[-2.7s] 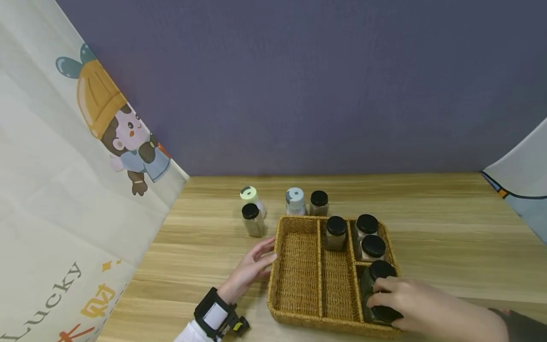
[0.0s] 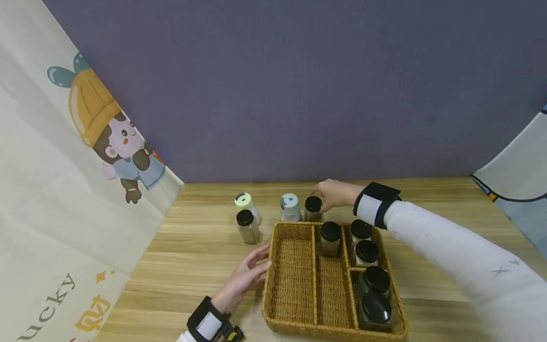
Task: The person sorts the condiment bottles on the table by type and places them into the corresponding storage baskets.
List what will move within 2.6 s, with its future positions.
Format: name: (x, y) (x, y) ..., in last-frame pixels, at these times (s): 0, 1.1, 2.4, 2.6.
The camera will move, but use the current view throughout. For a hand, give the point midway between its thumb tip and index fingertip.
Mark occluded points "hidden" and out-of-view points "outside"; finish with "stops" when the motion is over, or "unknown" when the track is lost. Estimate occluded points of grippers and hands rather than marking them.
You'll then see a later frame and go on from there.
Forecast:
slim black-lidded jar of brown spice: (313, 209) (309, 223) stops
left hand: (271, 255) (261, 267) unknown
right hand: (317, 204) (308, 222) (311, 212) (310, 214)

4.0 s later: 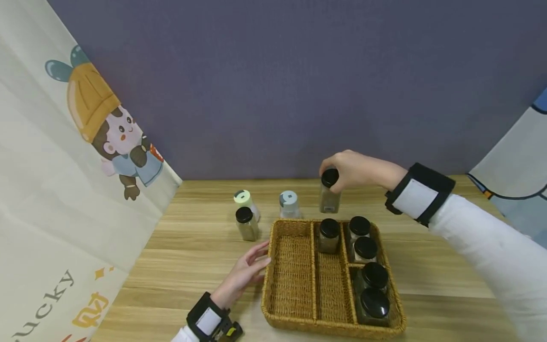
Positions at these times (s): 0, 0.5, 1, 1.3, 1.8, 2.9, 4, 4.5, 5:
slim black-lidded jar of brown spice: (330, 192) (334, 190) (330, 202) (327, 216) (328, 230) (331, 244) (330, 253) stops
right hand: (329, 184) (332, 183) (329, 196) (326, 212) (327, 226) (331, 243) (327, 252) stops

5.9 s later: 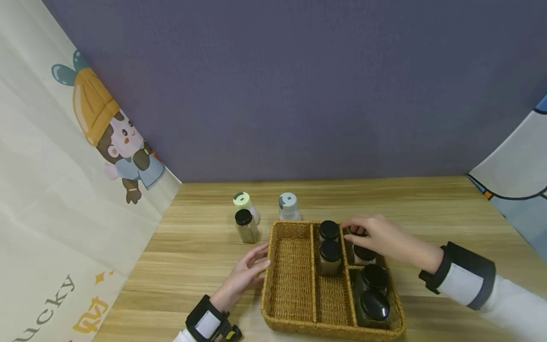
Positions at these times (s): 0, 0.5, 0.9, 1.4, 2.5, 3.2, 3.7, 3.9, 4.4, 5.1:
right hand: (347, 235) (371, 231) (381, 232) (387, 244) (388, 255) stops

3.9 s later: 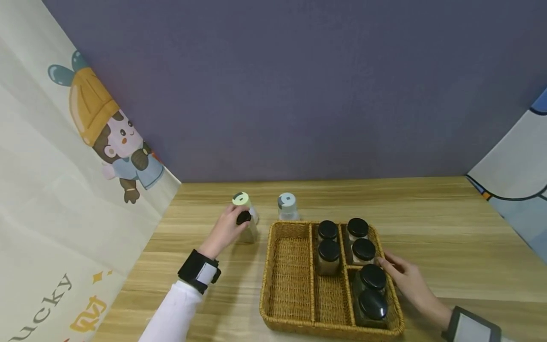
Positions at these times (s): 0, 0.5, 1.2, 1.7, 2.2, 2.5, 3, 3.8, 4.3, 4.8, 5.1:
slim black-lidded jar of tan spice: (247, 227) (246, 227) (249, 222) (257, 220) (264, 220) (272, 223) (288, 233) (306, 249) (318, 259) (329, 269) (334, 274)
left hand: (250, 217) (250, 217) (254, 211) (264, 210) (273, 211) (282, 215) (300, 226) (319, 245) (331, 256) (344, 268) (348, 272)

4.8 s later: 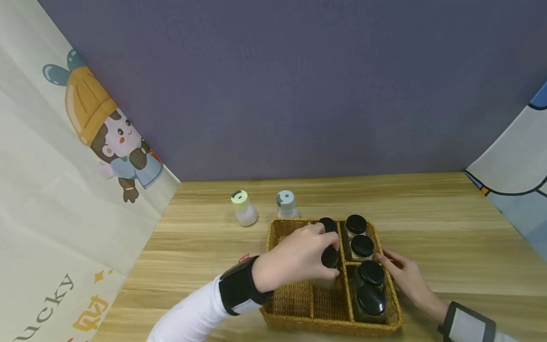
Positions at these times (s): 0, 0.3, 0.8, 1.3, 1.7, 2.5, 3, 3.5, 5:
slim black-lidded jar of tan spice: (327, 266) (332, 271) (335, 276) (335, 279) (335, 280) (334, 280) stops
left hand: (341, 265) (346, 269) (350, 276) (348, 277) (347, 279) (347, 278) (346, 277) (339, 268) (302, 203)

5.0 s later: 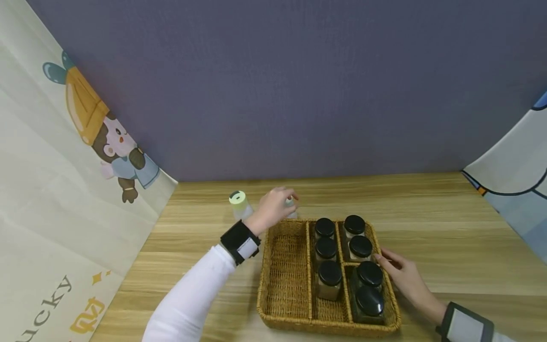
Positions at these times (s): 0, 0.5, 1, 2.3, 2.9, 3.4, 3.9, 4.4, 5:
white shaker with light blue cap: (289, 207) (289, 207) (289, 206) (289, 204) (285, 199) (277, 202) (277, 202) (286, 213) (288, 221)
left hand: (300, 204) (297, 199) (296, 200) (294, 198) (291, 190) (288, 189) (288, 189) (295, 200) (297, 210)

